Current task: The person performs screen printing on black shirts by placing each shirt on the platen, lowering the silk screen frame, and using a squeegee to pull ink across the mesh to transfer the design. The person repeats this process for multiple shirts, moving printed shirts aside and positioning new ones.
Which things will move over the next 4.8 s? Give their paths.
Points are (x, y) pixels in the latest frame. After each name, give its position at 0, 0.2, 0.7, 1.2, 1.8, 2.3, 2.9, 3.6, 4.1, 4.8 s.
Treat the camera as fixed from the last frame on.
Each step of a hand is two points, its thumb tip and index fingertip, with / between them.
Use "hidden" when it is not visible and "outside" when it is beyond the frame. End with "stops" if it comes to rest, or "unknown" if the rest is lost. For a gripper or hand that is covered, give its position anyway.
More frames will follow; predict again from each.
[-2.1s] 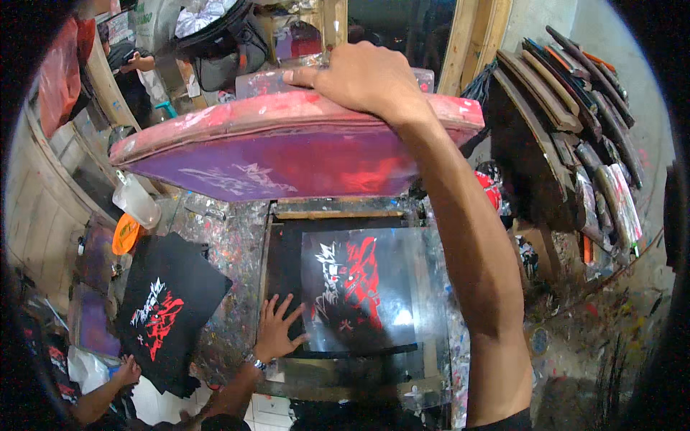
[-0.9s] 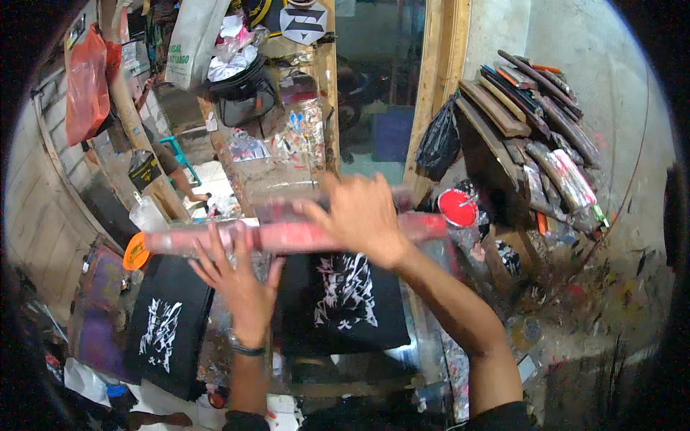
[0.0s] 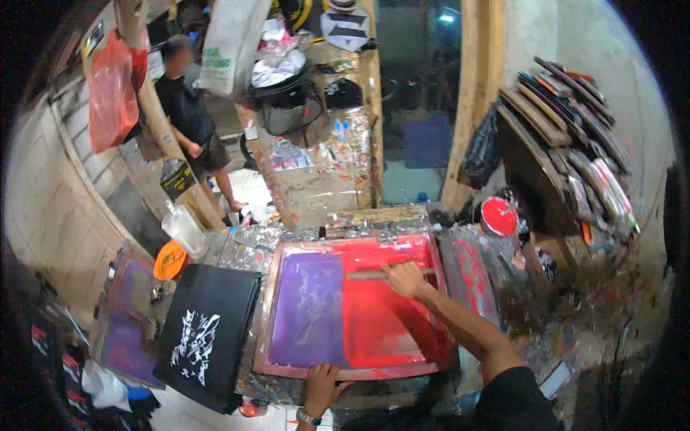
silk screen frame: (350, 307) (352, 308) (355, 310) (359, 281) (351, 202) (337, 196) (352, 200) (357, 189) stops
wooden squeegee: (390, 274) (388, 246) (397, 356) (405, 288) (384, 152) (383, 137) (389, 148) (389, 137) (387, 133) (386, 130)
clear film with red design: (472, 280) (472, 280) (472, 280) (472, 280) (472, 280) (472, 280) (453, 293) (481, 286) stops
black printed fabric piece: (402, 312) (402, 312) (402, 312) (402, 312) (362, 316) (223, 328) (213, 335) stops
left hand: (351, 381)/(337, 371) (351, 384)/(339, 372) (349, 387)/(336, 376) (341, 333)/(319, 323) (309, 369)/(307, 361) (167, 355)/(151, 338) (448, 358)/(454, 336) (384, 364)/(375, 345) stops
right hand: (386, 273)/(386, 261) (384, 258)/(384, 245) (393, 354)/(403, 346) (377, 302)/(410, 282) (355, 155)/(396, 158) (356, 136)/(394, 139) (362, 146)/(400, 151) (359, 135)/(394, 139) (362, 130)/(391, 133) (360, 128)/(390, 130)

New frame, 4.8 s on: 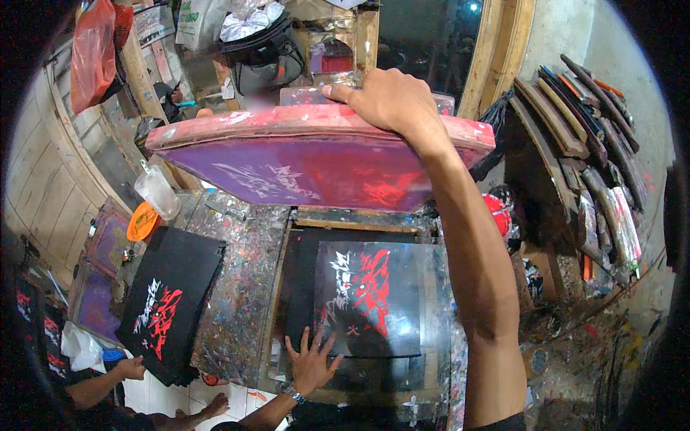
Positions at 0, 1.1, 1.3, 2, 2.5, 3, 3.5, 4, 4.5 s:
silk screen frame: (320, 162) (316, 293) (312, 291) (317, 294) (303, 262) (301, 166) (317, 146) (309, 156) (312, 146)
wooden squeegee: (364, 98) (361, 350) (366, 266) (356, 351) (364, 238) (352, 97) (354, 90) (355, 84) (356, 78)
black printed fabric piece: (349, 295) hidden hidden hidden (345, 323) (306, 306) (200, 278) (165, 299) (149, 323)
left hand: (341, 357)/(333, 335) (306, 370)/(291, 354) (304, 369)/(288, 356) (300, 371)/(284, 359) (308, 317)/(295, 297) (255, 346)/(252, 337) (151, 305)/(136, 285) (175, 321)/(167, 313) (145, 420)/(177, 385)
right hand: (329, 92)/(372, 99) (365, 356)/(363, 346) (366, 273)/(368, 262) (348, 358)/(360, 348) (333, 250)/(376, 233) (327, 97)/(376, 101) (376, 78)/(409, 73) (373, 81)/(405, 80) (340, 81)/(384, 84)

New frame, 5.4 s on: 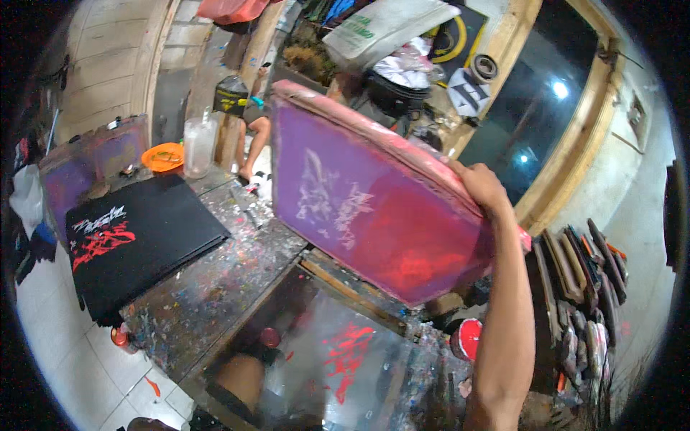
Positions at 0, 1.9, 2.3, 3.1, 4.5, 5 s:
silk screen frame: (383, 205) (376, 213) (374, 207) (405, 227) (392, 220) (391, 218)
clear film with red design: (345, 361) (345, 361) (345, 361) (362, 362) (424, 378) (424, 378)
black printed fabric piece: hidden (125, 247) (165, 300) (325, 363) (320, 355) (319, 353)
right hand: (446, 159)/(464, 177) (475, 166)/(474, 175) (453, 172)/(451, 169) (437, 161)/(451, 174) (431, 167)/(446, 178) (431, 163)/(446, 168)

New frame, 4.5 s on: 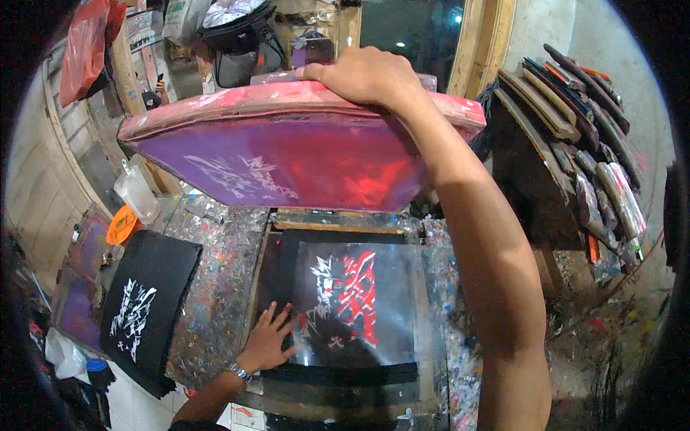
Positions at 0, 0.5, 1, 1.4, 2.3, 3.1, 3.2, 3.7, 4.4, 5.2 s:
silk screen frame: (302, 151) (304, 148) (299, 153) (308, 153) (278, 266) (293, 301) (297, 302) (296, 301) (287, 190) (281, 149)
wooden squeegee: (343, 78) (342, 70) hidden hidden (330, 281) (343, 228) (352, 245) (338, 370) (343, 131) (343, 96)
clear film with red design: (359, 304) (359, 304) (359, 304) (359, 304) (359, 304) (359, 304) (359, 304) (359, 304) (359, 304) (415, 294)
black printed fabric piece: (336, 307) (335, 305) (333, 306) (337, 305) (319, 361) hidden hidden hidden (339, 302) (142, 301)
left hand: (299, 348)/(298, 316) (295, 348)/(297, 315) (297, 344)/(299, 314) (297, 345)/(297, 313) (231, 319)/(220, 282) (279, 387)/(265, 372) (280, 390)/(266, 374) (276, 384)/(258, 367) (352, 374)/(362, 357) (155, 298)/(135, 269)
right hand: (304, 75)/(340, 74) (305, 70)/(337, 64) (312, 56)/(345, 58) (310, 49)/(329, 45) (297, 286)/(335, 266) (332, 240)/(344, 222) (332, 255)/(349, 239) (323, 379)/(343, 362) (312, 129)/(377, 125) (303, 79)/(344, 87)

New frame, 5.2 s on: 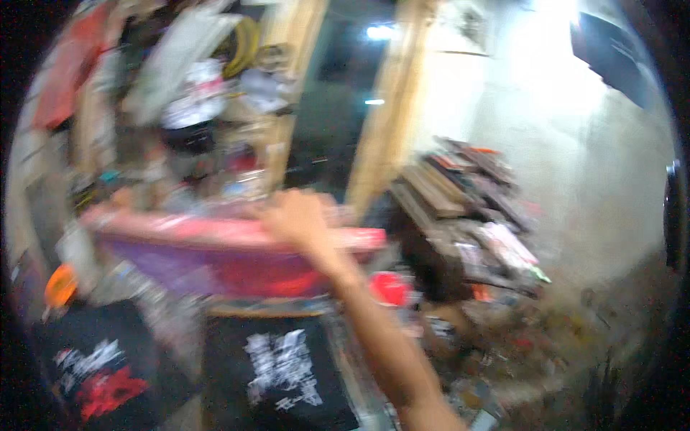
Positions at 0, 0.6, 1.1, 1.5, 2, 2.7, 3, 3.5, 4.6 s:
silk screen frame: (237, 253) (293, 249) (280, 232) (288, 227) (282, 235) (272, 367) (264, 376) (265, 380) (309, 272)
wooden squeegee: (286, 212) (338, 191) (320, 167) hidden hidden (330, 399) (328, 430) (312, 325) (341, 235)
black printed fabric piece: (102, 372) (98, 386) stops
black printed fabric piece: (278, 372) (278, 372) (303, 380) (303, 379) (306, 381) hidden hidden hidden (295, 394)
left hand: (123, 370)/(103, 339) (431, 410)/(429, 391) outside/(265, 405) outside/(260, 404) outside/(263, 404) outside outside outside (414, 407)/(397, 386)
right hand: (257, 198)/(286, 204) (308, 184)/(348, 198) (295, 161)/(328, 167) (304, 146)/(330, 152) (298, 148)/(311, 147) (312, 410)/(328, 391) outside/(327, 419) (292, 337)/(309, 322) (302, 234)/(342, 235)

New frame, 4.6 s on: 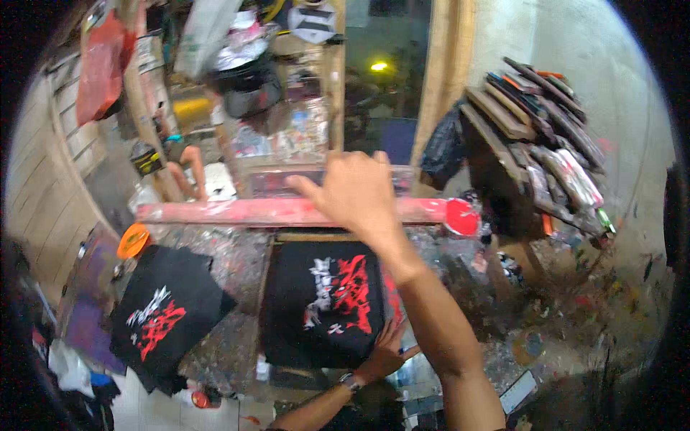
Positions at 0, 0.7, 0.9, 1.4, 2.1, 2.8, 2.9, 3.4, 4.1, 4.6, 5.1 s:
silk screen frame: (302, 213) (287, 193) (247, 185) (258, 191) (267, 173) (257, 179) stops
wooden squeegee: (329, 181) (286, 111) (242, 108) (282, 123) (299, 106) (282, 100) stops
left hand: (411, 345)/(401, 320) (394, 396)/(415, 361) (401, 367)/(401, 342) (443, 370)/(442, 345) (436, 383)/(439, 358) (437, 372)/(434, 346) (439, 372)/(436, 346) (438, 381)/(441, 351) (437, 373)/(438, 345) stops
right hand: (292, 185)/(335, 181) (256, 139)/(274, 126) (237, 134)/(254, 123) (267, 128)/(313, 124) (276, 113)/(318, 113) (290, 103)/(289, 106) (300, 102)/(291, 103) (295, 103)/(296, 105) (301, 99)/(299, 101) (284, 103)/(313, 106) (280, 104)/(318, 108)

